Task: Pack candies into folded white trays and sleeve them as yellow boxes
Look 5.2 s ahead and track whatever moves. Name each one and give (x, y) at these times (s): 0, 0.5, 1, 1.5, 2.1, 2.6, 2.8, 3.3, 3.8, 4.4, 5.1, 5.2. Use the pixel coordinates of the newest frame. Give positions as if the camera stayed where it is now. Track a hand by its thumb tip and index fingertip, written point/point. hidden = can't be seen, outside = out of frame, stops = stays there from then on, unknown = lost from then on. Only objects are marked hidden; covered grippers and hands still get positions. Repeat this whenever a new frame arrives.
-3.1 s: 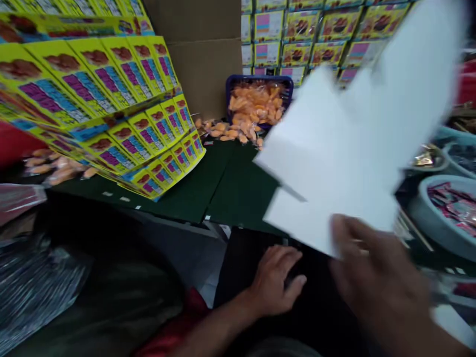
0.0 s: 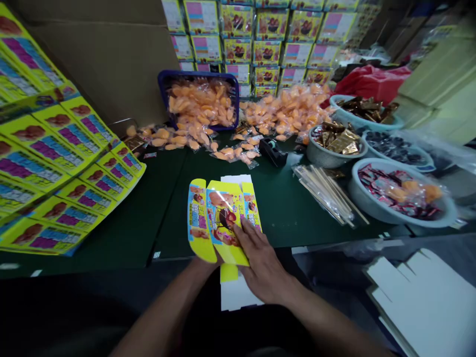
white and yellow cardboard box blank: (225, 226) (275, 221) (277, 220) (265, 207) (260, 204) (270, 202) (269, 198) (266, 202) (262, 201) stops
right hand: (234, 265)/(234, 225) (298, 233)/(291, 220) (293, 245)/(290, 246) (268, 231)/(271, 226) (279, 236)/(277, 235) (272, 242)/(275, 231) (279, 237)/(275, 228) (275, 235)/(275, 240) (275, 235)/(272, 219) (275, 237)/(271, 228) (277, 236)/(272, 223) (278, 236)/(272, 222)

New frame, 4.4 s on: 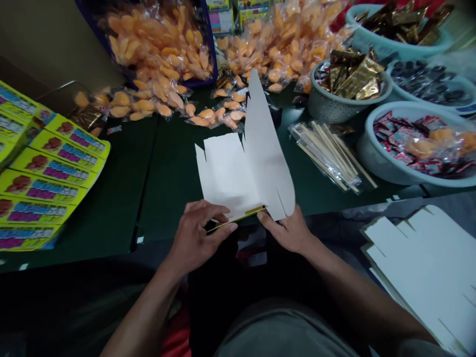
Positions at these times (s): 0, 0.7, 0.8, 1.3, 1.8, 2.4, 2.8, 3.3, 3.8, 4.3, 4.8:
white and yellow cardboard box blank: (247, 171) (244, 173) (242, 172) (231, 180) (214, 191) (216, 183) (244, 170) (248, 166) (241, 162) stops
left hand: (233, 222)/(230, 215) (251, 220)/(249, 219) (254, 222)/(252, 219) (259, 232)/(251, 222) (262, 219)/(257, 209) (252, 226)/(254, 207) (242, 217)/(252, 215) (240, 217)/(254, 213) (238, 212)/(240, 211) (226, 219)/(240, 209) (238, 216)/(241, 208)
right hand: (262, 215)/(257, 205) (265, 213)/(258, 199) (265, 213)/(259, 199) (270, 204)/(259, 202) (263, 212)/(258, 197) (258, 215)/(259, 200) (257, 213)/(262, 204) (255, 212)/(255, 203) (256, 210)/(254, 202) stops

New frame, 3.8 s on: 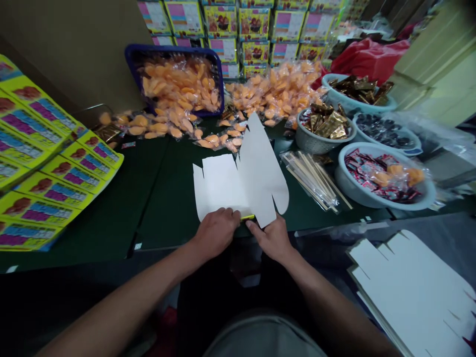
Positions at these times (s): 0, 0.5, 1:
left hand: (233, 224)/(235, 224) (222, 230)/(236, 222) (233, 228)/(237, 221)

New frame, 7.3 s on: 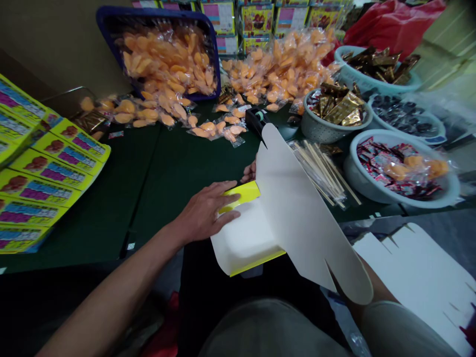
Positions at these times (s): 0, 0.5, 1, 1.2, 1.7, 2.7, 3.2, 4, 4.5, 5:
white and yellow cardboard box blank: (274, 216) (271, 215) (247, 185) (251, 183) (245, 180) (240, 183) stops
left hand: (235, 211)/(241, 199) (244, 194)/(246, 186) (219, 183)/(215, 182) (221, 182)/(216, 180) (220, 168)/(215, 183) (215, 178)/(213, 178) (217, 180)/(214, 175) (215, 187)/(216, 168) (209, 198)/(209, 180) (205, 203)/(207, 180)

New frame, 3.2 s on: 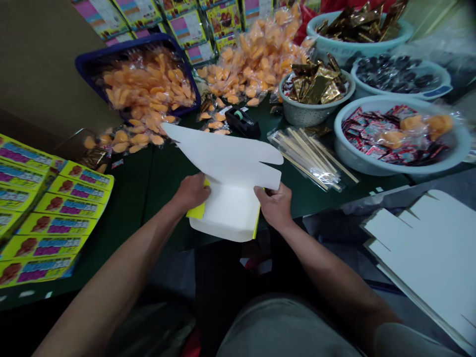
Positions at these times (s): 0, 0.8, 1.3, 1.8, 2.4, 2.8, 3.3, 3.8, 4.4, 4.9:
white and yellow cardboard box blank: (228, 184) (229, 185) (226, 186) (226, 186) (224, 186) (225, 187) (225, 189) (224, 186) (222, 189) (221, 191)
left hand: (208, 187)/(206, 182) (207, 194)/(206, 175) (203, 206)/(201, 188) (199, 211)/(199, 189) (199, 215)/(195, 197) (196, 223)/(192, 195) (198, 220)/(194, 200) (196, 207)/(194, 207) (201, 185)/(199, 192) (203, 193)/(200, 189)

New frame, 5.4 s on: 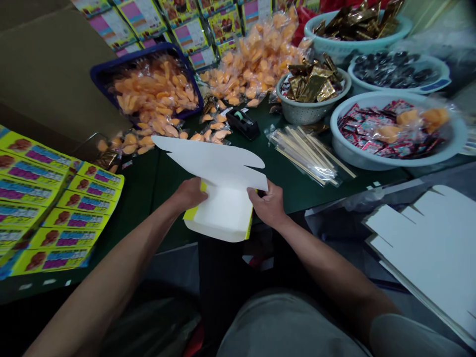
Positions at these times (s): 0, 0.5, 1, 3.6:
white and yellow cardboard box blank: (222, 187) (222, 186) (220, 189) (108, 211)
left hand: (205, 194)/(204, 186) (203, 197)/(202, 185) (196, 208)/(198, 200) (194, 235)/(182, 218)

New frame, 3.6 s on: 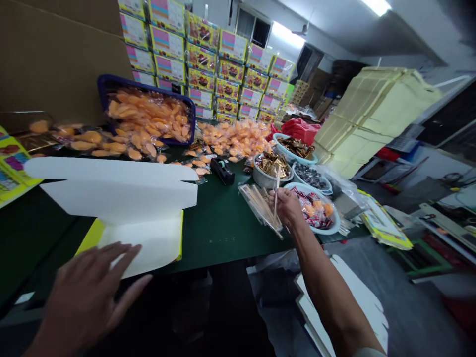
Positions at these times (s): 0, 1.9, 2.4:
wrapped orange candy: hidden (193, 184) (162, 230)
left hand: (140, 273)/(144, 243) (80, 303)/(105, 284) (152, 265)/(159, 259)

